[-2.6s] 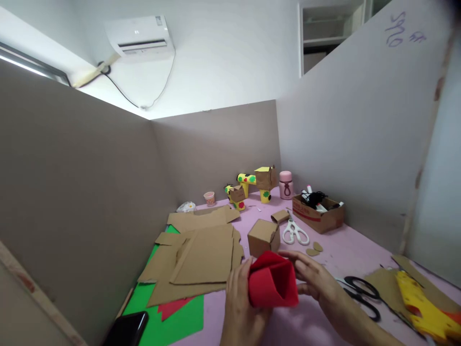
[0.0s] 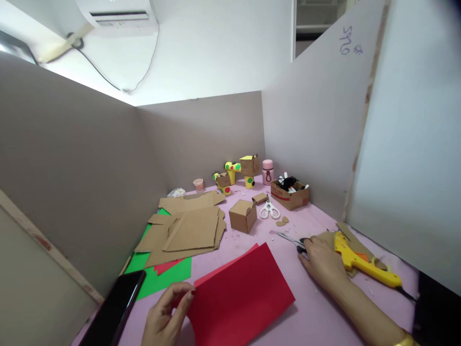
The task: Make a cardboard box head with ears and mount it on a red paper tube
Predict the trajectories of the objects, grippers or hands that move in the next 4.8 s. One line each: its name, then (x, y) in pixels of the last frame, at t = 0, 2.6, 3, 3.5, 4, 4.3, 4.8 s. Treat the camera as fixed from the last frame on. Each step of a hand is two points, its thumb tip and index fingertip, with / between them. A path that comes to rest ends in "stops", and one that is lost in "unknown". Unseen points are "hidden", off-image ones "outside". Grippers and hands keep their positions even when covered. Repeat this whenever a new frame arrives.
red paper sheet: (241, 296) (227, 318) (235, 318) stops
black-handled scissors: (300, 244) (321, 313) stops
left hand: (193, 292)/(192, 295) (261, 305)/(261, 292) (250, 263)/(252, 257) (259, 271)/(262, 261) (270, 282)/(274, 284) (254, 267)/(255, 259) (249, 267)/(250, 266)
right hand: (302, 253)/(303, 253) (325, 321)/(308, 305) (333, 330)/(313, 313) (338, 331)/(315, 314) (332, 328)/(313, 311) stops

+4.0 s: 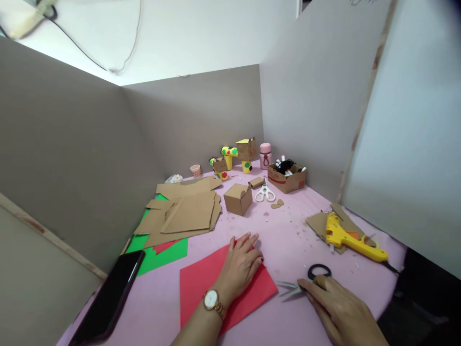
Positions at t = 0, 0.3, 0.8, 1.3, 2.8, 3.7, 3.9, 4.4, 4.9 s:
red paper sheet: (225, 290) (226, 289) (227, 291) (227, 292) (227, 292) (224, 288) (225, 288) (225, 288) (235, 304)
black-handled scissors: (305, 285) (305, 285) (304, 285) (305, 284) (307, 289) (306, 289) (307, 284) (296, 283) (327, 309)
left hand: (259, 259)/(263, 261) (245, 246)/(247, 239) (240, 246)/(241, 245) (237, 246)/(243, 241) (242, 249)/(244, 242) (267, 271)/(273, 271) (264, 270)/(270, 268) (267, 274)/(272, 266) (289, 310)/(296, 280)
right hand: (315, 297)/(298, 283) (313, 296)/(298, 283) (313, 299)/(299, 283) (312, 298)/(299, 282) (316, 299)/(301, 287) (315, 299)/(298, 286) (317, 297)/(300, 283) (309, 296)/(289, 286) (355, 333)/(317, 309)

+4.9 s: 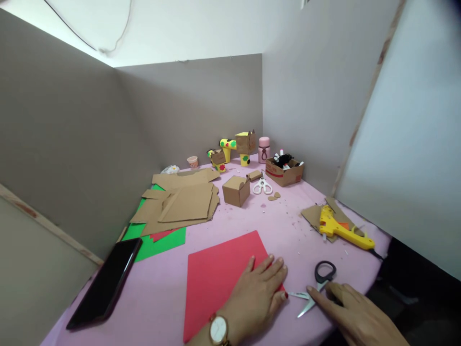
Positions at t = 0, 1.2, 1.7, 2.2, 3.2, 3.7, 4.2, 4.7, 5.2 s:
red paper sheet: (232, 286) (233, 279) (233, 280) (258, 279) (259, 280) (260, 280) (260, 282) (260, 284) (260, 286)
black-handled scissors: (317, 290) (314, 285) (302, 287) (334, 280) (336, 283) (337, 285) (333, 287) (333, 297) (326, 301)
left hand: (283, 291)/(290, 265) (275, 266)/(276, 269) (283, 270)/(278, 271) (313, 259)/(300, 262) (307, 278)/(316, 261) stops
right hand: (341, 310)/(308, 290) (340, 305)/(309, 285) (321, 305)/(293, 286) (360, 303)/(326, 283) (360, 303)/(325, 283) (361, 302)/(328, 284) (361, 310)/(325, 291) (354, 316)/(320, 297) (353, 323)/(319, 304)

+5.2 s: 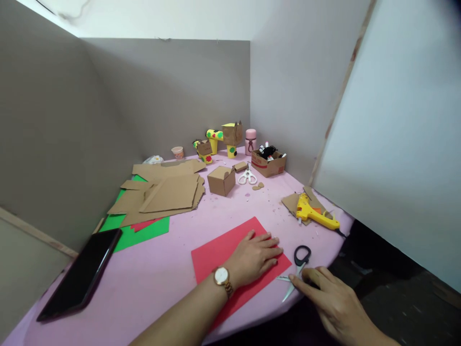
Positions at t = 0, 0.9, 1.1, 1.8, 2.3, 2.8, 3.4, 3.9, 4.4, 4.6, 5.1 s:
black-handled scissors: (296, 275) (289, 284) (280, 282) (270, 293) (271, 299) (260, 304) (256, 313) (247, 315) (243, 327) (241, 332) (231, 336)
right hand: (316, 290)/(290, 278) (308, 297)/(280, 285) (304, 299)/(277, 286) (293, 311)/(266, 297) (293, 314)/(266, 300) (285, 322)/(257, 308) (281, 331)/(253, 319) (269, 336)/(244, 320) (263, 345)/(239, 330) outside/(237, 334) outside/(229, 341)

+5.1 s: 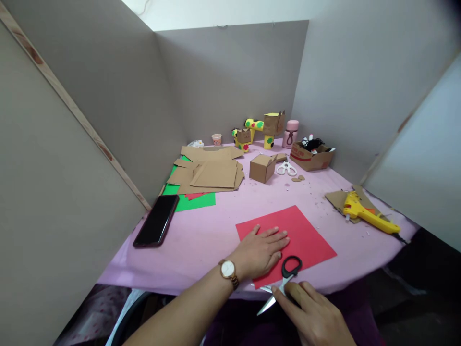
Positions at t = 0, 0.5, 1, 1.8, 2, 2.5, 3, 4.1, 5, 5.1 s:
red paper sheet: (285, 246) (283, 246) (282, 241) (277, 244) (277, 245) (278, 246) (278, 244) (280, 213) (273, 239) (275, 241)
red paper sheet: hidden hidden hidden hidden hidden hidden hidden (240, 187) (213, 194) (213, 194)
black-handled scissors: (282, 285) (304, 278) (312, 191) (320, 196) stops
left hand: (282, 255)/(293, 242) (282, 255)/(293, 242) (279, 251)/(293, 237) (245, 215)/(264, 213) (250, 217)/(263, 214) (254, 229)/(264, 215) (259, 232)/(253, 212) (225, 200)/(230, 203) (268, 246)/(269, 239) (270, 249)/(267, 233)
right hand: (298, 308)/(275, 292) (321, 307)/(295, 291) (305, 199)/(306, 193) (290, 219)/(281, 219) (288, 226)/(278, 225) (288, 227)/(278, 226) (294, 217)/(287, 211) (294, 211)/(291, 220) (304, 228)/(297, 221) (311, 228)/(300, 222)

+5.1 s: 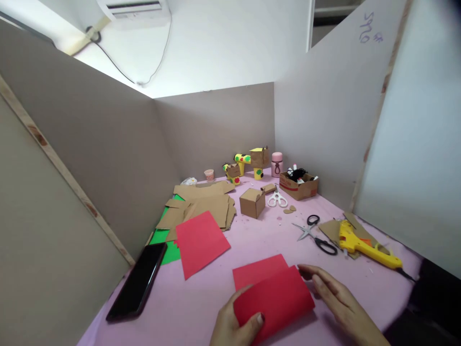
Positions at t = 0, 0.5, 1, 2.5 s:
left hand: (265, 312)/(263, 287) (278, 345)/(270, 298) (276, 342)/(267, 305) (256, 301)/(264, 304)
right hand: (308, 276)/(297, 267) (306, 295)/(296, 289) (295, 319)/(289, 304) (299, 308)/(288, 294)

